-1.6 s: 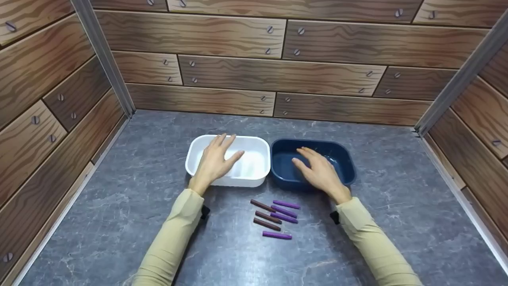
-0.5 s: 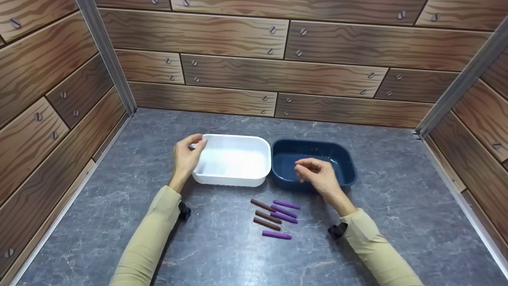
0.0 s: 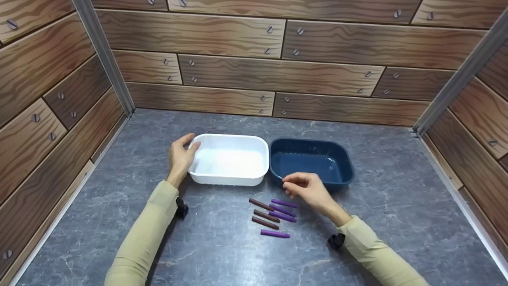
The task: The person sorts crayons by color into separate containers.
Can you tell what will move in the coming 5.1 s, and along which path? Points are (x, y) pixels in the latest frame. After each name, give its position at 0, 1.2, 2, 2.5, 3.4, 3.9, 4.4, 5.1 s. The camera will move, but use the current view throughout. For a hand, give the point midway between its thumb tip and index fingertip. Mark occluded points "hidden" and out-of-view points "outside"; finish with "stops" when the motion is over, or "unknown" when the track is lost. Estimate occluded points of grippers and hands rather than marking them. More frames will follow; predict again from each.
purple crayon: (275, 234) (274, 234) (275, 238) (273, 225) (254, 187) (241, 161) (233, 154) (226, 158)
right hand: (290, 187) (288, 234) (288, 237) (288, 226) (270, 192) (258, 168) (249, 162) (242, 164)

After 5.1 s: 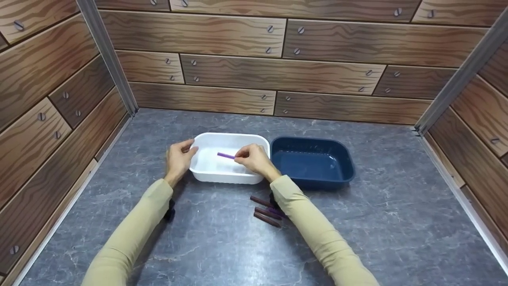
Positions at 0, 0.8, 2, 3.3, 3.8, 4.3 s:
right hand: (243, 162) (244, 168) (244, 169) (243, 157) (263, 165) (275, 174)

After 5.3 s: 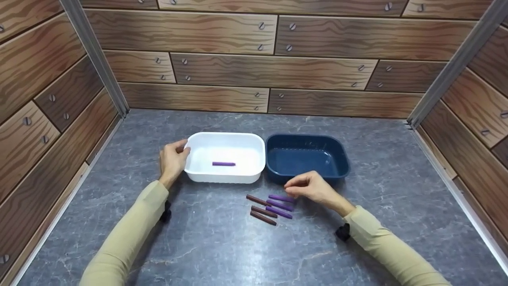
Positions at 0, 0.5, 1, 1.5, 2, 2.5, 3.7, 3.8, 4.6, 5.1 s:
purple crayon: (281, 199) (281, 199) (280, 199) (281, 199) (281, 196) (274, 191) (251, 168) (248, 165) (232, 150) (229, 149)
right hand: (292, 191) (295, 199) (293, 203) (292, 202) (292, 200) (287, 195) (265, 174) (262, 171) (247, 156) (244, 154)

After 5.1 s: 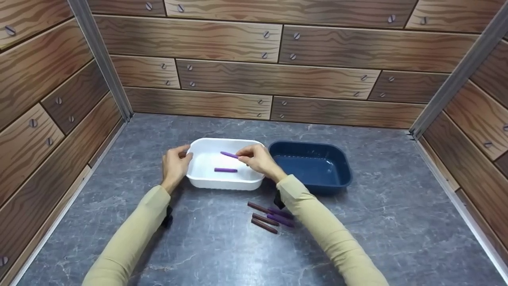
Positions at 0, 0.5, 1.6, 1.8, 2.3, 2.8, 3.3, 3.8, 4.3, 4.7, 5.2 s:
purple crayon: (231, 155) (226, 157) (225, 166) stops
right hand: (246, 160) (240, 162) (239, 170) (239, 170) (239, 169) (238, 165) (241, 161) (249, 162) (262, 163) (271, 168) (285, 177)

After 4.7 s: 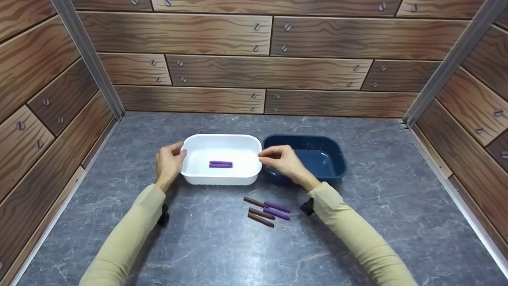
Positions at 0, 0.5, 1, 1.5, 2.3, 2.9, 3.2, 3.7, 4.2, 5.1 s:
purple crayon: (277, 207) (277, 207) (277, 207) (277, 207) (276, 207) (276, 205) (276, 204) (273, 200) (265, 192) (239, 170)
right hand: (266, 161) (280, 170) (286, 180) (287, 198) (288, 210) (288, 209) (287, 210) (285, 204) (279, 196) (254, 175)

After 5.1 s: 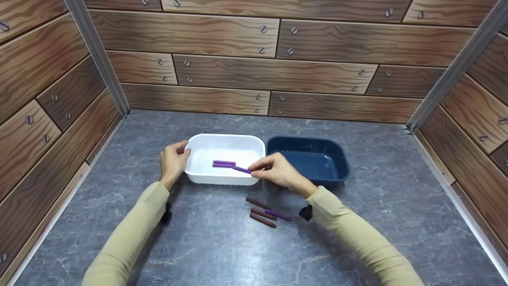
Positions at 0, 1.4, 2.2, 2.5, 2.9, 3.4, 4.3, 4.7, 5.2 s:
purple crayon: (243, 170) (226, 148) (225, 152) (224, 156) stops
right hand: (257, 175) (241, 154) (240, 157) (240, 161) (240, 162) (241, 162) (240, 154) (246, 153) (254, 161)

